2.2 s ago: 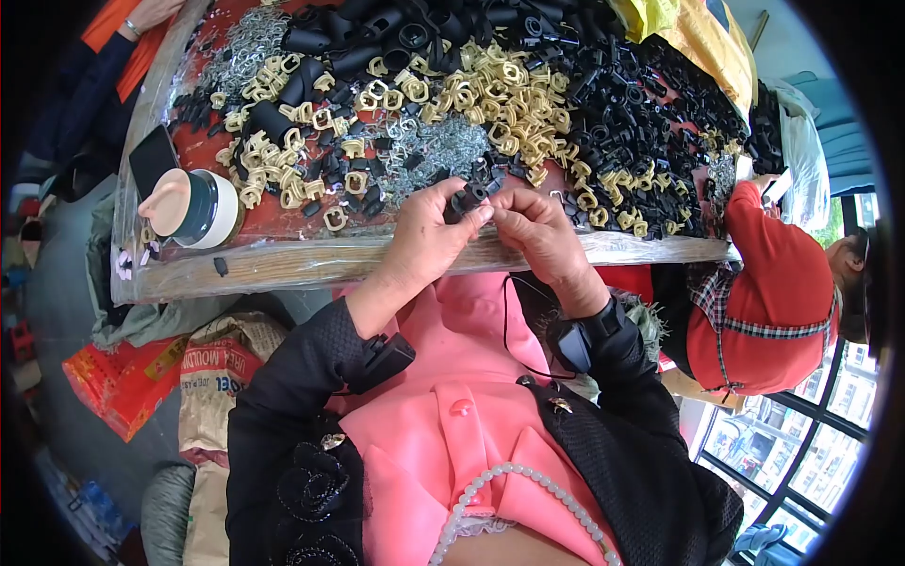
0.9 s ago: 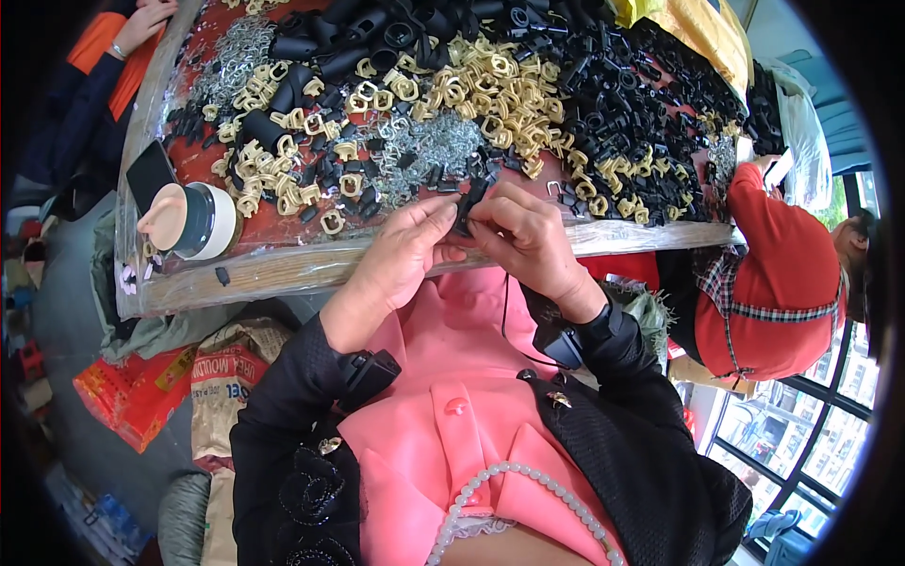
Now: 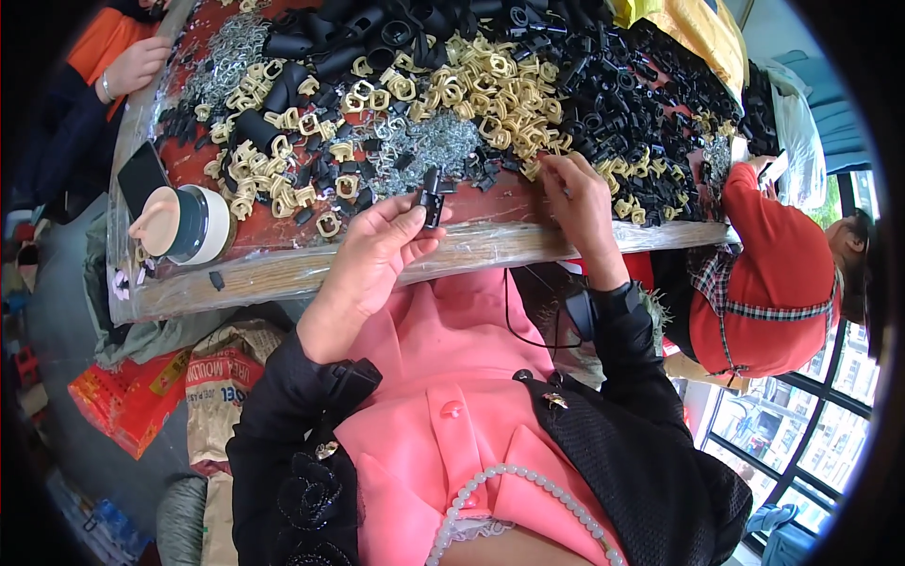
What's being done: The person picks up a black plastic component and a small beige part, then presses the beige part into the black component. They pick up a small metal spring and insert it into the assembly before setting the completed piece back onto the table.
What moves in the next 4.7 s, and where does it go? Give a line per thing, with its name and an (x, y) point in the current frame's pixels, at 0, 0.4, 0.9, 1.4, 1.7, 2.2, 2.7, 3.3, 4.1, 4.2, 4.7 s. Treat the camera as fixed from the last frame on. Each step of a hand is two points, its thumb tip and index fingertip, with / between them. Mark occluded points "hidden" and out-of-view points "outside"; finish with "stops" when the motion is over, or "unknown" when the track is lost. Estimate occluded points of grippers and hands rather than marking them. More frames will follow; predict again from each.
black plastic component: (431, 200) (428, 200) (432, 199) (468, 195) (468, 192) (450, 186) (446, 198) (451, 205) (471, 225) (470, 228) (460, 232)
U-shaped metal spring: hidden hidden (535, 173) (489, 210) (483, 207) (475, 191) (473, 215) (487, 222) (486, 234) hidden hidden
left hand: (421, 212)/(435, 204) (418, 209)/(431, 206) (417, 210)/(433, 202) (448, 208)/(466, 196) (446, 203)/(470, 193) (431, 197)/(451, 190) (426, 204)/(444, 204) (435, 215)/(453, 207) (456, 241)/(470, 224) (455, 241)/(469, 227) (449, 243)/(462, 236)
right hand: (543, 176)/(543, 165) (539, 173)/(539, 161) (540, 175)/(541, 175) (507, 194)/(493, 198) (498, 196)/(483, 201) (487, 200)/(479, 203) (481, 221)/(482, 221) (492, 212)/(489, 224) (484, 241)/(494, 235) (482, 245)/(493, 238) (466, 250)/(478, 233)

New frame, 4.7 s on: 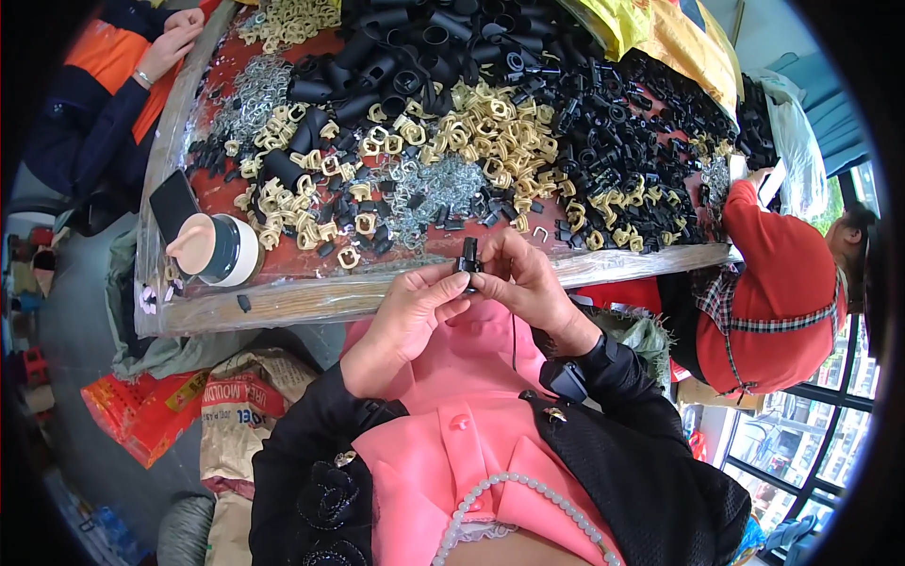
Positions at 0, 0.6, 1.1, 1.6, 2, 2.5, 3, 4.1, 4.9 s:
black plastic component: (468, 265) (457, 248) (440, 235) (450, 240) (438, 247) (444, 239) (451, 238) (461, 252) (459, 248)
left hand: (458, 275)/(470, 268) (441, 256)/(457, 250) (426, 240)/(447, 235) (428, 247)/(448, 241) (426, 255)/(446, 249) (429, 250)/(446, 245) (439, 248)/(456, 238) (448, 260)/(463, 254) unknown
right hand: (473, 281)/(484, 265) (468, 261)/(472, 250) (494, 246)/(494, 238) (464, 271)/(467, 259) (457, 271)/(459, 252) (465, 266)/(466, 249) (484, 260)/(484, 248) (504, 255)/(507, 249) (535, 236)/(537, 225)

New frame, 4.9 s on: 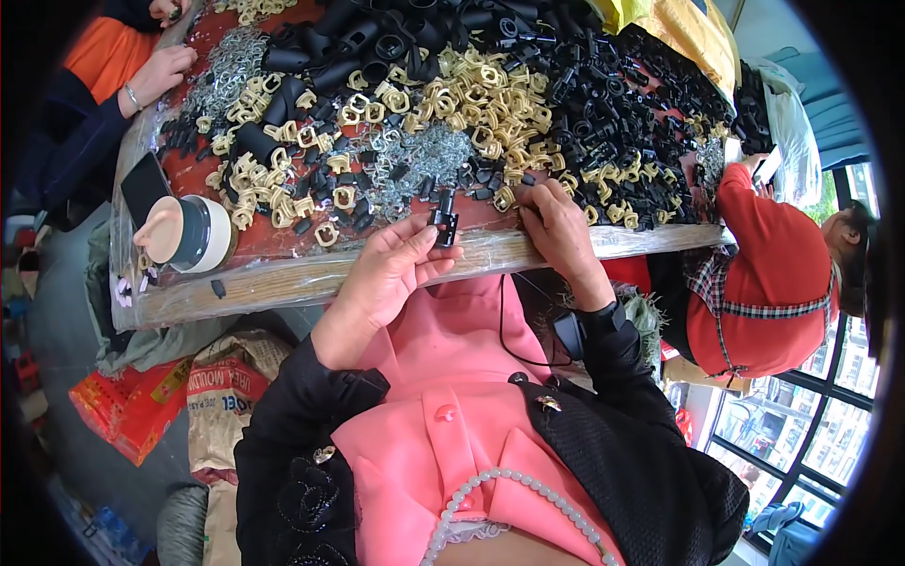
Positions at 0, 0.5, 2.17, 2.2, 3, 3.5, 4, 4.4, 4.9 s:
small beige plastic part: (503, 198) (503, 198) (503, 198) (503, 198) (503, 198) (505, 202) (507, 206) (475, 218) (462, 220)
right hand: (526, 211)/(528, 199) (524, 216)/(527, 205) (464, 226)/(467, 233) (464, 227)/(467, 234) (456, 234)/(461, 224) (462, 245)/(472, 221) (499, 212)/(499, 195) (482, 212)/(467, 206) (468, 220)/(463, 208)

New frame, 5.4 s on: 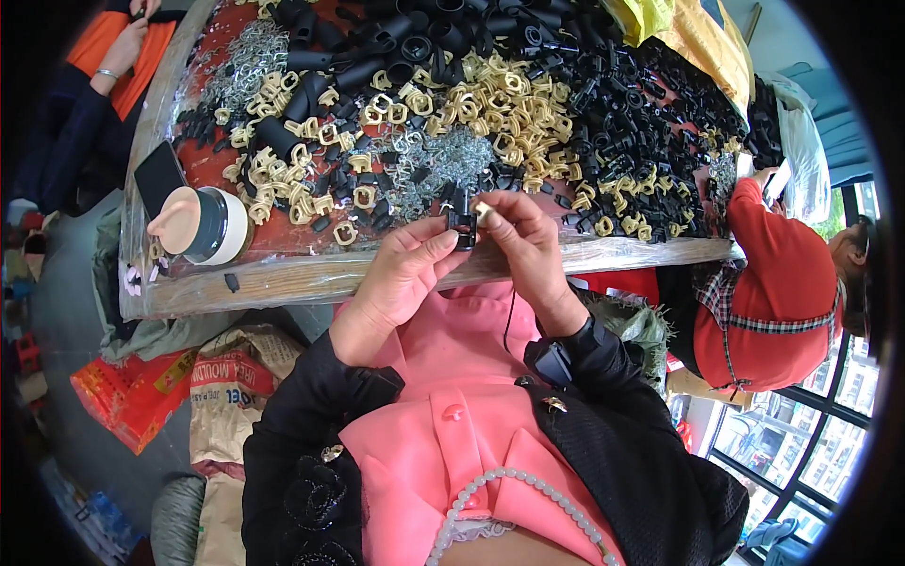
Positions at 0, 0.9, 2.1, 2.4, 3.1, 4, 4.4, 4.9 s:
black plastic component: (461, 222) (467, 232) (442, 233) (365, 256) (355, 244) (416, 225) (418, 218) (425, 224)
small beige plastic part: (482, 212) (469, 239) (439, 245) (362, 264) (353, 257) (414, 236) (418, 228) (421, 233)
small black plastic cap: hidden hidden hidden hidden hidden (451, 203) (443, 216) (432, 235)
left hand: (447, 236)/(459, 223) (446, 229)/(466, 224) (422, 243)/(442, 237) (349, 263)/(370, 253) (341, 259)/(357, 244) (407, 238)/(418, 228) (411, 232)/(417, 217) (413, 235)/(425, 225)
right hand: (491, 215)/(482, 200) (478, 233)/(480, 221) (495, 218)/(504, 213) (492, 213)/(493, 203) (463, 188)/(463, 177) (461, 207)/(452, 200) (444, 231)/(436, 206) (427, 252)/(435, 222)

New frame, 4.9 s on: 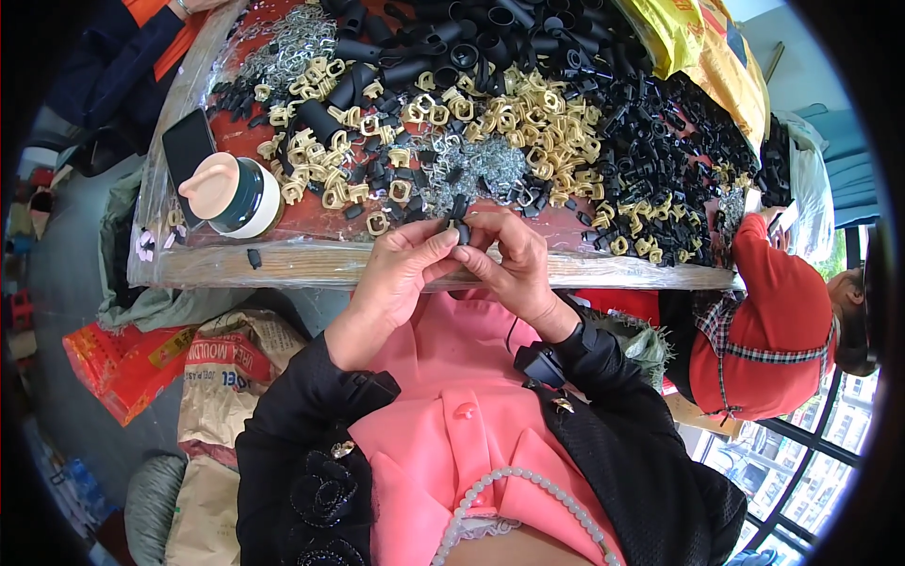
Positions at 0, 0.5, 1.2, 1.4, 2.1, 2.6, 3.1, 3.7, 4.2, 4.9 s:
black plastic component: (458, 224) (460, 231) (460, 234) (440, 238) (356, 250) (377, 243) (422, 223) (474, 188) hidden hidden
small beige plastic part: (455, 231) (456, 238) (453, 240) (429, 244) (351, 258) (371, 249) (413, 232) hidden hidden hidden
black plastic tube: (320, 122) (320, 122) (320, 122) (320, 122) (296, 121) (402, 103) (523, 154) (463, 163) hidden hidden
left hand: (447, 232)/(457, 225) (449, 238)/(462, 241) (448, 241)/(463, 234) (429, 246)/(444, 234) (349, 263)/(356, 244) (367, 252)/(373, 235) (408, 241)/(413, 222) (468, 197)/(474, 178) (452, 185)/(463, 186) (439, 178)/(439, 210)
right hand: (457, 251)/(468, 222) (456, 261)/(470, 235) (461, 253)/(466, 234) (453, 240)/(455, 224) (316, 150)/(321, 130) (392, 126)/(402, 93) (530, 132)/(513, 135) (476, 186)/(481, 165) (469, 200)/(468, 182) (479, 226)/(476, 205)

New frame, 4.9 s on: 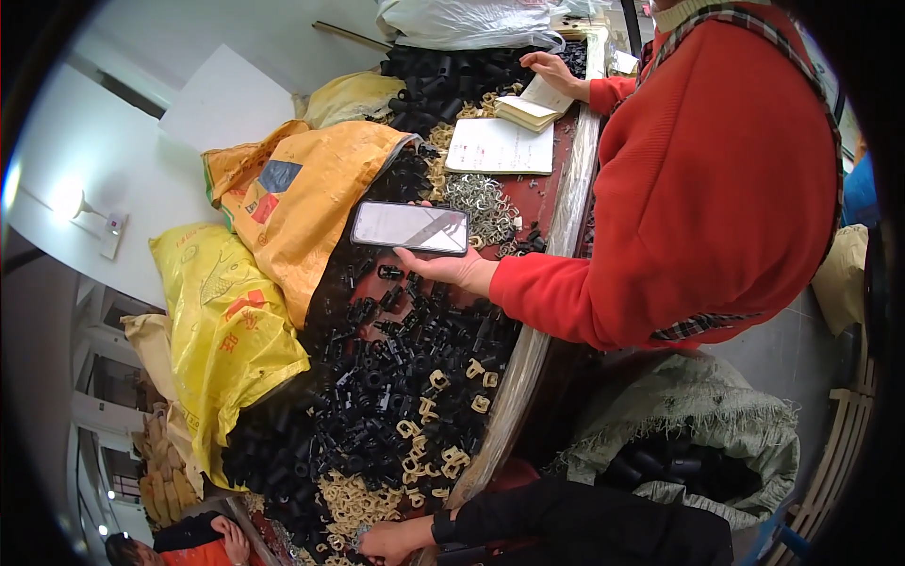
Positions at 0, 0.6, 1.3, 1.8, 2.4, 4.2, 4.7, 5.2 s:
left hand: outside outside outside outside/(384, 557) outside/(385, 555) outside/(385, 556) outside/(385, 552) (380, 564)/(385, 547)

